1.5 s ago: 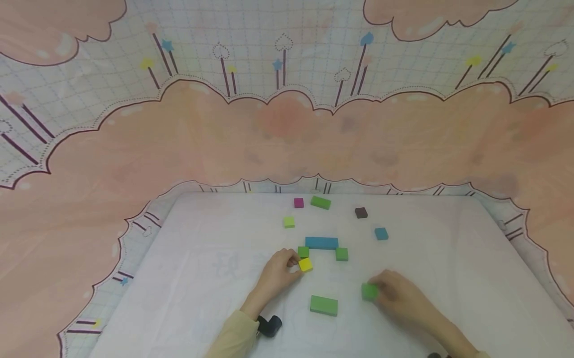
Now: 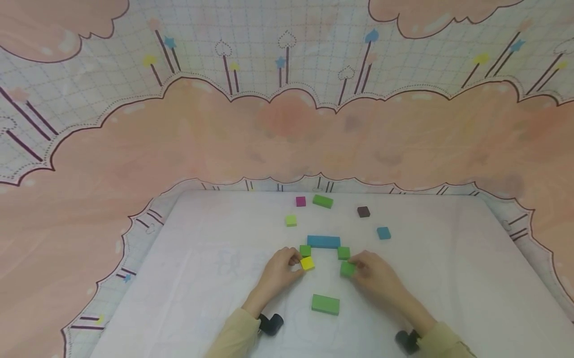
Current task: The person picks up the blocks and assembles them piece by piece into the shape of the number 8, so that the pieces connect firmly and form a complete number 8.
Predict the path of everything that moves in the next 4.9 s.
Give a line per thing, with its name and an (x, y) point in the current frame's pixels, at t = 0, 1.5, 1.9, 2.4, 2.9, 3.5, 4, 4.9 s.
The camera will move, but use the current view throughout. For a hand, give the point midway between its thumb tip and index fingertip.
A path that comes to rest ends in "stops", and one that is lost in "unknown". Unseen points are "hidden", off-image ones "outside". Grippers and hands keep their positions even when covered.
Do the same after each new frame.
left hand: (297, 266) (293, 270) (298, 280) (311, 295) (318, 302) (317, 305) (318, 305) (318, 296)

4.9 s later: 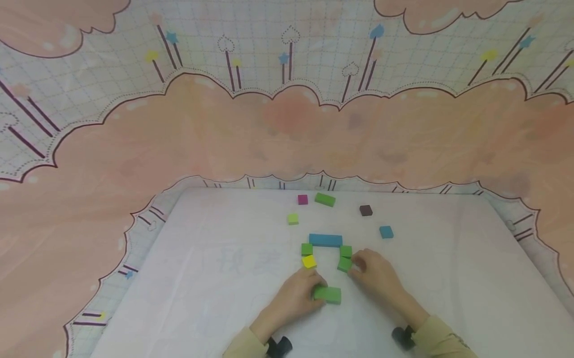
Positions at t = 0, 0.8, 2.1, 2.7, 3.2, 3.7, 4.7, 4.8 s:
long green rectangular block: (327, 294) (326, 282) (326, 275) stops
left hand: (320, 294) (319, 281) (318, 273) (318, 272) (318, 272) (312, 259) (308, 238) (308, 237)
right hand: (345, 265) (344, 266) (344, 266) (344, 266) (345, 265) (350, 265) (367, 253) (369, 252)

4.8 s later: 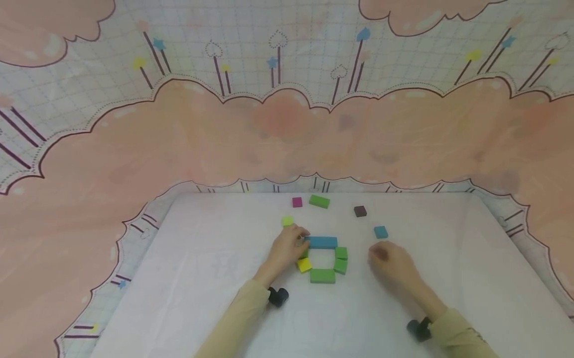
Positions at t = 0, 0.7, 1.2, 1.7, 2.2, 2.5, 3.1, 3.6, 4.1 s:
right hand: (364, 252) (376, 240) (378, 230) (375, 226) (374, 229) (376, 230) (376, 231) (374, 230) (366, 228)

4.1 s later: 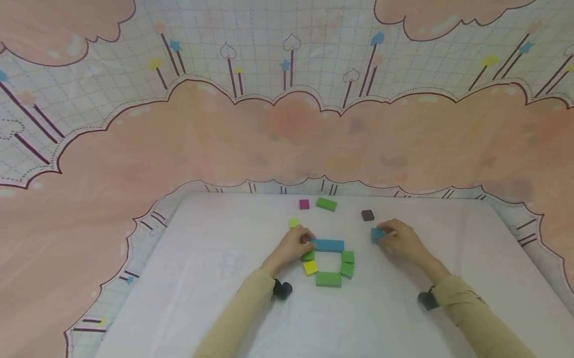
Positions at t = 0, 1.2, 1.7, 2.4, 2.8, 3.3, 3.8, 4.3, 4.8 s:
small blue square block: (378, 235) (356, 232) (350, 233) (347, 235) stops
right hand: (374, 233) (351, 231) (346, 233) (343, 234) stops

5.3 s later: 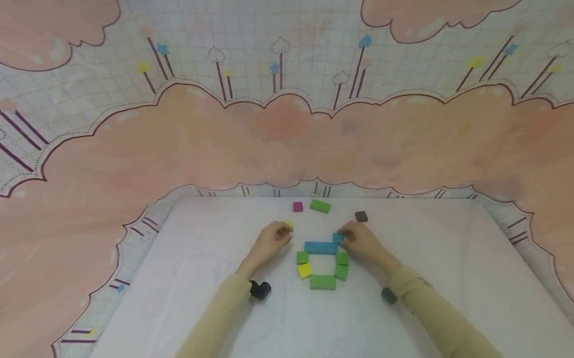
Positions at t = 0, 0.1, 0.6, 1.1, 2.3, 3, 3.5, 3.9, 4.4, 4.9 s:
small lime square block: (289, 226) (289, 226) (289, 226) (289, 226) (288, 227) (292, 229) (298, 231) (301, 233) stops
left hand: (286, 234) (284, 232) (278, 225) (280, 224) (280, 227) (284, 229) (290, 231) (293, 232) stops

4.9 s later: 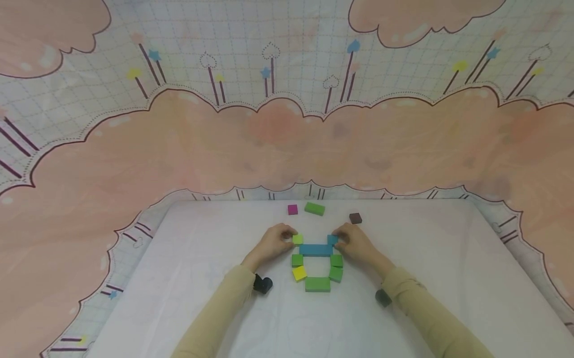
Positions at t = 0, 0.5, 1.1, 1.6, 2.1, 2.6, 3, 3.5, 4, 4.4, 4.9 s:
right hand: (328, 239) (328, 239) (333, 236) (346, 226) (354, 216) stops

